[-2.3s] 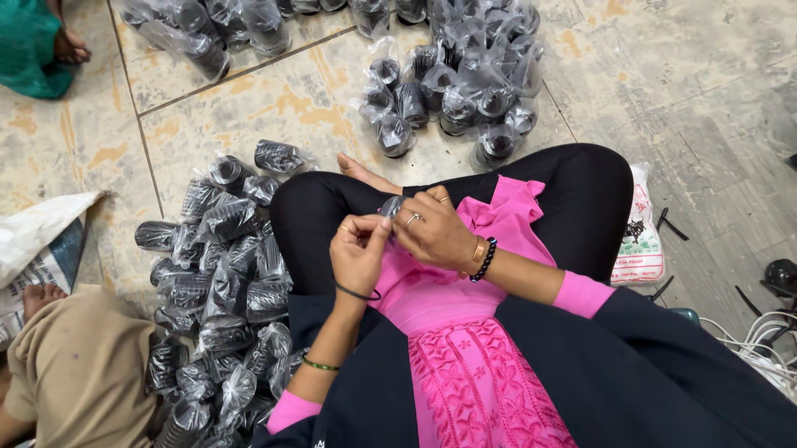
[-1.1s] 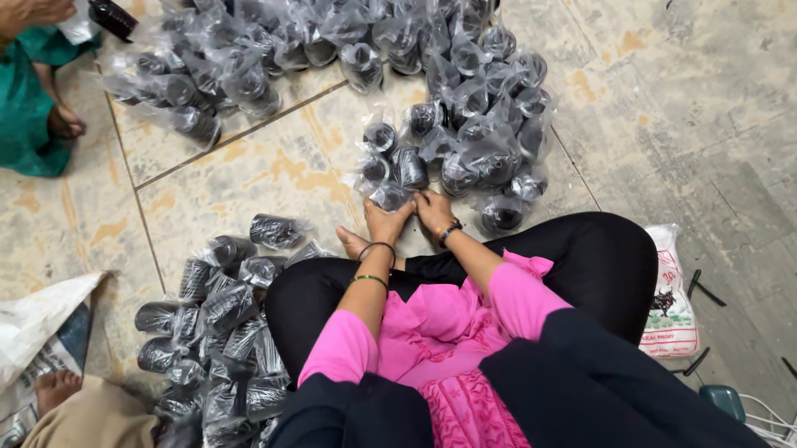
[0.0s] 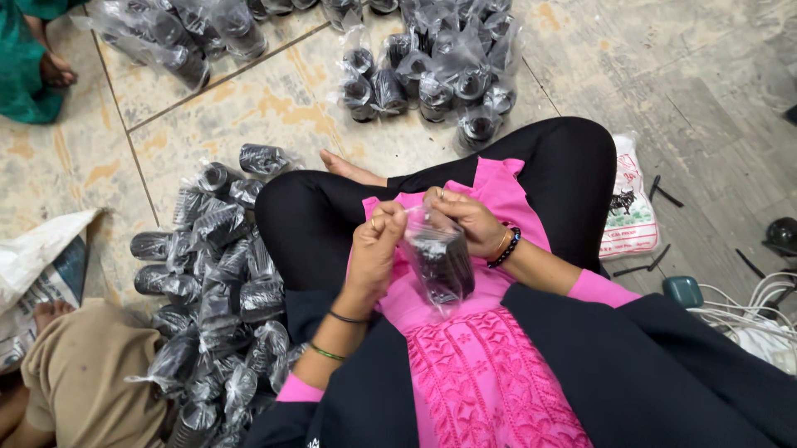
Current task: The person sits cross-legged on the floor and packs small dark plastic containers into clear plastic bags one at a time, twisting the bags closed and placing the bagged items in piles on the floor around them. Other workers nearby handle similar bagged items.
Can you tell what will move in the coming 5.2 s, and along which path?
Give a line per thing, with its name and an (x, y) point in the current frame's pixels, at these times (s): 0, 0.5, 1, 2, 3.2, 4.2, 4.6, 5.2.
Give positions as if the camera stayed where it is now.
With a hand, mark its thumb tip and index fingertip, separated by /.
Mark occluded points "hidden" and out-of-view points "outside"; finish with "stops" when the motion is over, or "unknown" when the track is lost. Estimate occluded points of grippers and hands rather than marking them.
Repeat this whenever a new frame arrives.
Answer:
black ribbed container in clear bag: (440, 259) (404, 250) (421, 243) (435, 249) (439, 245) (440, 241) (436, 238) (433, 228)
left hand: (406, 218)/(408, 233) (391, 235)/(398, 229) (416, 225)/(415, 212) (420, 229)/(428, 220) (428, 223)/(416, 225) (415, 231)/(421, 223) (406, 239)/(411, 234) (416, 209)/(401, 225)
right hand: (437, 195)/(432, 202) (411, 276)/(411, 272) (435, 267)/(432, 261) (455, 258)/(452, 247) (464, 259)/(465, 252) (471, 240)/(474, 232) (474, 234)/(478, 226) (469, 214)/(470, 209)

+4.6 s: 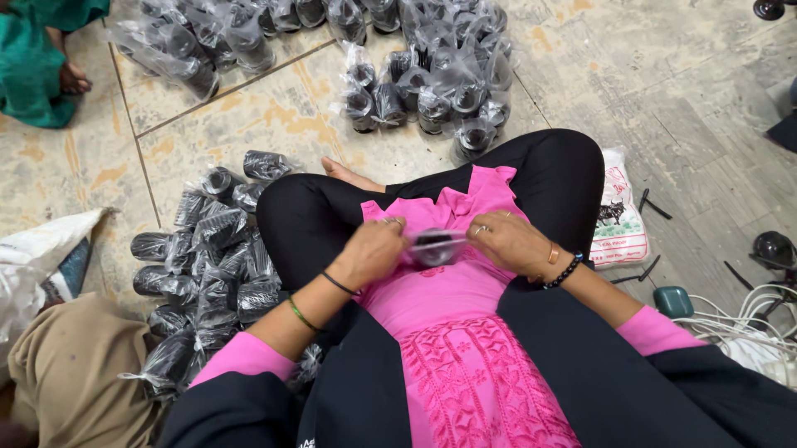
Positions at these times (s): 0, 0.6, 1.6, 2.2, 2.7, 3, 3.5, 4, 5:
black ribbed container in clear bag: (433, 246) (431, 236) (419, 219) (427, 232) (430, 241) (428, 237) (424, 232) (424, 225) (418, 217)
left hand: (404, 249)/(409, 244) (414, 219)/(399, 235) (406, 211)/(394, 222) (434, 248)/(417, 249) (425, 228)/(411, 237) (418, 233)/(410, 236) (417, 233)/(408, 238) (423, 226)/(420, 229) (405, 218)/(395, 228)
right hand: (471, 244)/(474, 237) (466, 225)/(467, 219) (433, 251)/(429, 245) (436, 227)/(435, 225) (426, 242)/(427, 222) (428, 234)/(430, 231) (432, 240)/(435, 235) (434, 226)/(437, 222) (435, 209)/(437, 206)

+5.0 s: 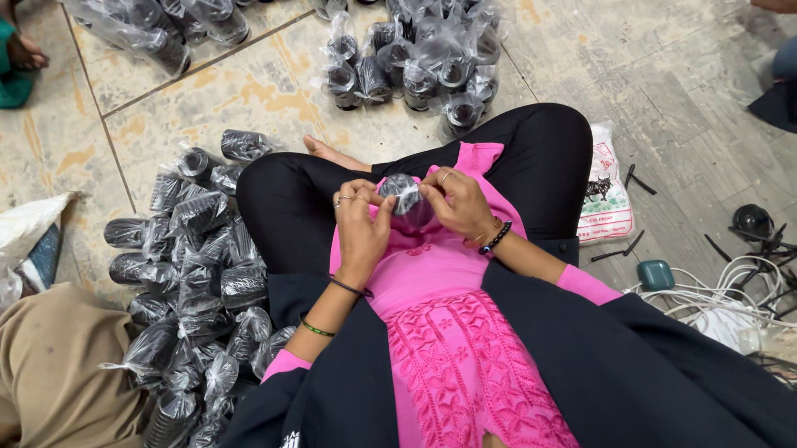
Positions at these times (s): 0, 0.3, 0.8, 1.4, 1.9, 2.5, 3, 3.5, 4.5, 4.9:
black ribbed container in clear bag: (405, 199) (397, 197) (396, 197) (415, 216) (415, 221) (409, 206) (394, 200) hidden hidden hidden
black ribbed container in clear bag: (462, 113) (462, 113) (462, 113) (462, 113) (462, 113) (462, 113) (462, 113) (461, 122) (419, 156) (434, 197)
left hand: (391, 201)/(381, 211) (392, 197)/(382, 202) (397, 187)/(402, 192) (415, 201)/(415, 195) (411, 208)/(411, 207) (402, 200)/(410, 200) (379, 204)/(373, 203) (232, 244)/(217, 237) (394, 150)/(397, 151) (399, 223)/(398, 218)
right hand: (422, 191)/(424, 188) (422, 197)/(428, 195) (417, 208)/(420, 204) (424, 203)/(418, 195) (420, 216)/(420, 212) (417, 205)/(418, 197) (407, 201)/(413, 196) (460, 106)/(487, 109) (424, 154)/(410, 139) (450, 217)/(418, 184)

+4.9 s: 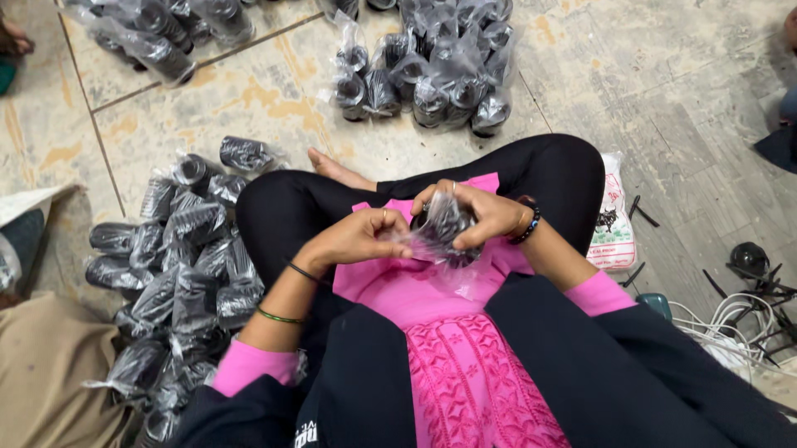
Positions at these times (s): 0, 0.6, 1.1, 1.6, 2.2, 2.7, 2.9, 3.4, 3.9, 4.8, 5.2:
black ribbed container in clear bag: (446, 230) (420, 228) (417, 224) (423, 223) (418, 241) (429, 238) (423, 233) (430, 250) (428, 252) (436, 242) (433, 233)
left hand: (402, 244)/(402, 238) (380, 215)/(381, 215) (396, 210)/(397, 196) (385, 232)/(396, 220) (404, 214)/(400, 226) (420, 213)/(415, 225) (408, 209)/(396, 214) (403, 250)/(394, 246) (431, 216)/(430, 227) (426, 224)/(417, 231) (419, 219)/(413, 226)
right hand: (458, 245)/(426, 208) (433, 245)/(421, 230) (441, 246)/(443, 237) (468, 234)/(470, 223) (456, 244)/(454, 235) (437, 233)/(437, 225) (443, 245)/(445, 237) (466, 251)/(469, 242) (441, 258)/(439, 251) (432, 225)/(432, 214) (432, 225)/(437, 221)

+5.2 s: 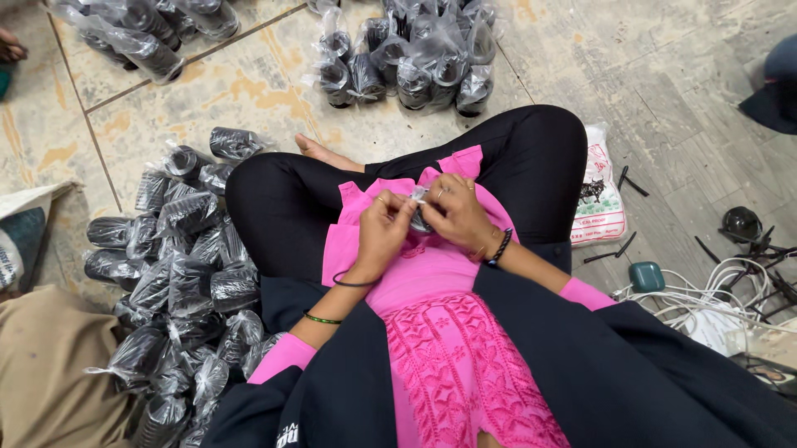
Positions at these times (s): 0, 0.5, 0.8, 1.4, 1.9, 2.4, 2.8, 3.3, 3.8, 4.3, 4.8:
black ribbed container in clear bag: (422, 214) (427, 224) (425, 212) (416, 192) (414, 219) (422, 217) (418, 215) (415, 214) (418, 213) (415, 214) (409, 197)
left hand: (411, 204)/(405, 212) (415, 210)/(416, 208) (415, 209)/(404, 212) (399, 200)/(389, 207) (412, 195)/(404, 200) (420, 196)/(413, 200) (414, 199)/(408, 203) (414, 199)/(405, 204) (417, 201)/(410, 203) (405, 198)/(397, 199) (399, 192)/(391, 199)
right hand: (423, 209)/(428, 205) (429, 206)/(429, 205) (429, 204)/(423, 194) (434, 187)/(437, 188) (422, 209)/(419, 204) (427, 194)/(429, 193) (418, 204)/(418, 198) (420, 207)/(426, 203) (424, 204)/(426, 202) (418, 201)/(417, 195) (421, 193)/(428, 190)

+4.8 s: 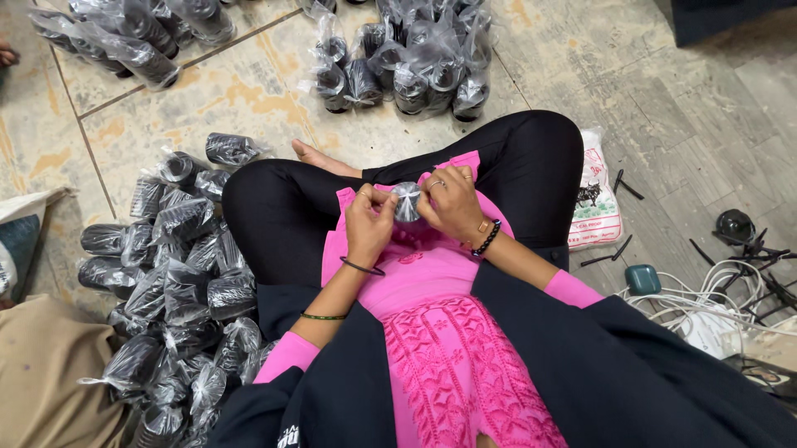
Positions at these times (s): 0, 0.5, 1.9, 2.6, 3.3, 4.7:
black ribbed container in clear bag: (407, 203) (390, 215) hidden hidden hidden hidden
black ribbed container in clear bag: (470, 98) (470, 98) (415, 179) (411, 185) (418, 227) (414, 209)
left hand: (397, 198)/(388, 205) (400, 228)/(377, 193) (395, 156)/(396, 143) (404, 173)/(400, 184) (370, 233)/(369, 224) (383, 221)/(396, 213)
right hand: (419, 199)/(426, 196) (411, 184)/(411, 181) (405, 172)/(401, 144) (402, 209)/(403, 154) (425, 253)/(411, 203) (445, 209)/(449, 199)

